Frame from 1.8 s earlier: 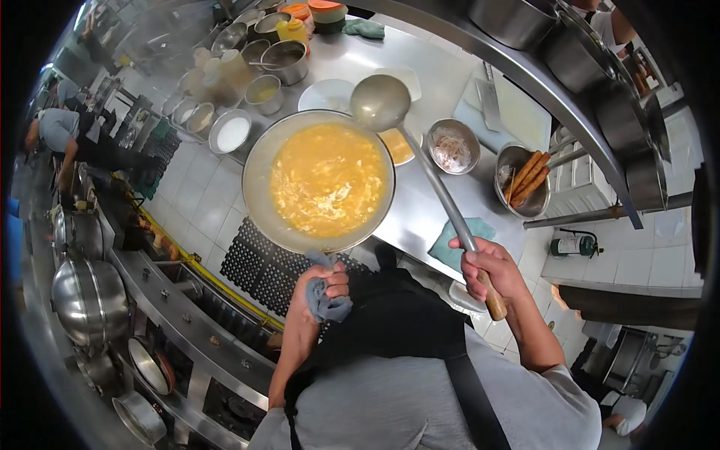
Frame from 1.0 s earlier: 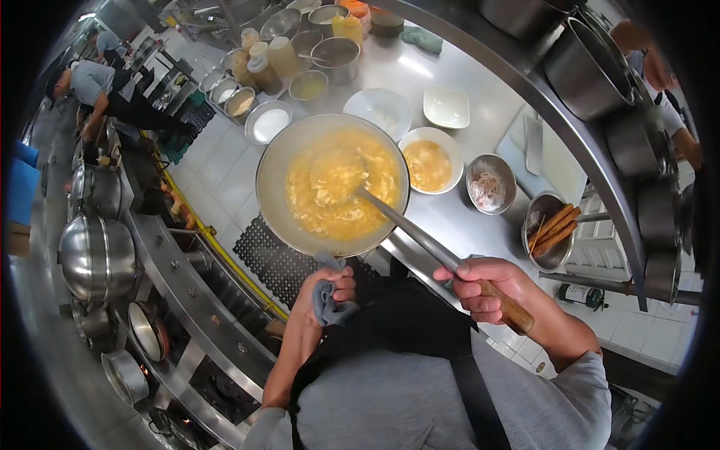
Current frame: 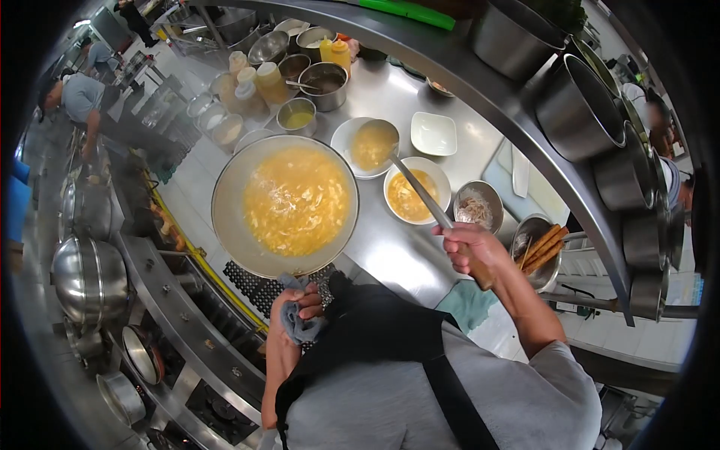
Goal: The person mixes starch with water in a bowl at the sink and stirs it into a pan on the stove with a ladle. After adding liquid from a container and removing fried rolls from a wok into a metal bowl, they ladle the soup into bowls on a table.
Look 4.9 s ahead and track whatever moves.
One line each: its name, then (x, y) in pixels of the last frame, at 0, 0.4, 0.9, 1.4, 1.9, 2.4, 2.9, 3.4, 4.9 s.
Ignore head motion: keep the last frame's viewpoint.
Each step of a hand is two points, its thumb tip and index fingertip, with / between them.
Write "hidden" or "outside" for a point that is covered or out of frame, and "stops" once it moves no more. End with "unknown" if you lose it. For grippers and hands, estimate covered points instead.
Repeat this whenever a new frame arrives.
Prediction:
metal wok: (286, 207) (294, 215) (306, 203) (309, 194) (295, 189) (288, 203) (317, 202) (354, 204) (343, 193)
long metal ladle with wooden handle: (424, 196) (419, 198) (392, 238) (397, 247) (429, 190) (424, 198) (420, 221) (453, 279) (447, 220)
gray-blue cloth: (298, 317) (307, 327) (315, 313) (315, 305) (305, 300) (299, 313) (322, 313) (345, 313) (334, 307)
left hand: (296, 293)/(306, 291) (305, 300)/(314, 297) (316, 288)/(327, 286) (319, 278)/(323, 279) (305, 273)/(314, 271) (297, 285)/(308, 283) (324, 285)/(332, 284) (351, 286)/(355, 288) (339, 279)/(347, 279)
right hand: (448, 233)/(436, 234) (443, 259)/(441, 247) (438, 296)/(428, 290) (461, 277)/(434, 291) (488, 229)/(462, 238) (440, 247)/(437, 242) (452, 287)/(446, 274) (501, 313)/(475, 322) (471, 289)/(470, 275)

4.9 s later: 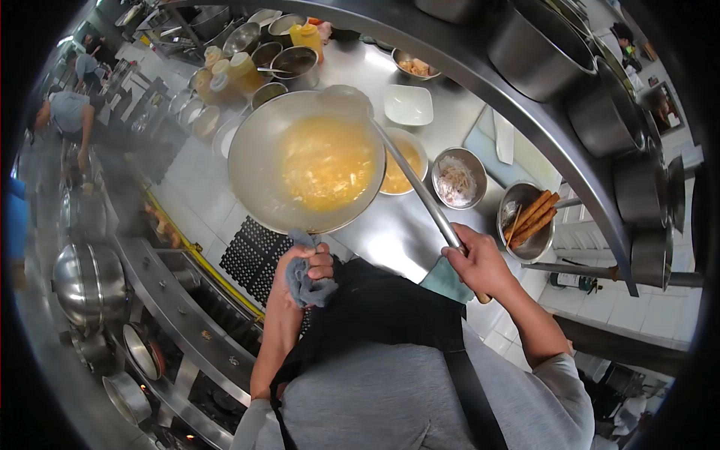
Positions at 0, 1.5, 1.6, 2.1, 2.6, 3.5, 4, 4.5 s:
metal wok: (306, 163) (238, 158) (237, 160) (278, 152) (324, 162) (282, 185) (301, 163) (323, 151)
long metal ladle with wooden handle: (416, 183) (388, 152) (387, 153) (389, 162) (424, 235) (454, 218) (422, 190) (425, 236)
gray-blue cloth: (304, 279) (252, 258) (253, 262) (288, 271) (321, 271) (285, 300) (306, 283) (317, 266)
left hand: (307, 250)/(316, 249) (248, 231)/(259, 228) (248, 235)/(260, 232) (286, 241)/(298, 239) (321, 238)/(326, 242) (280, 268)/(293, 266) (305, 253)/(316, 250) (319, 231)/(325, 236)
right hand: (449, 255)/(447, 240) (413, 192)/(407, 194) (413, 204)/(410, 202) (428, 227)/(426, 214) (477, 267)/(454, 280) (470, 278)/(466, 270) (457, 259)/(455, 243) (479, 272)/(456, 281)

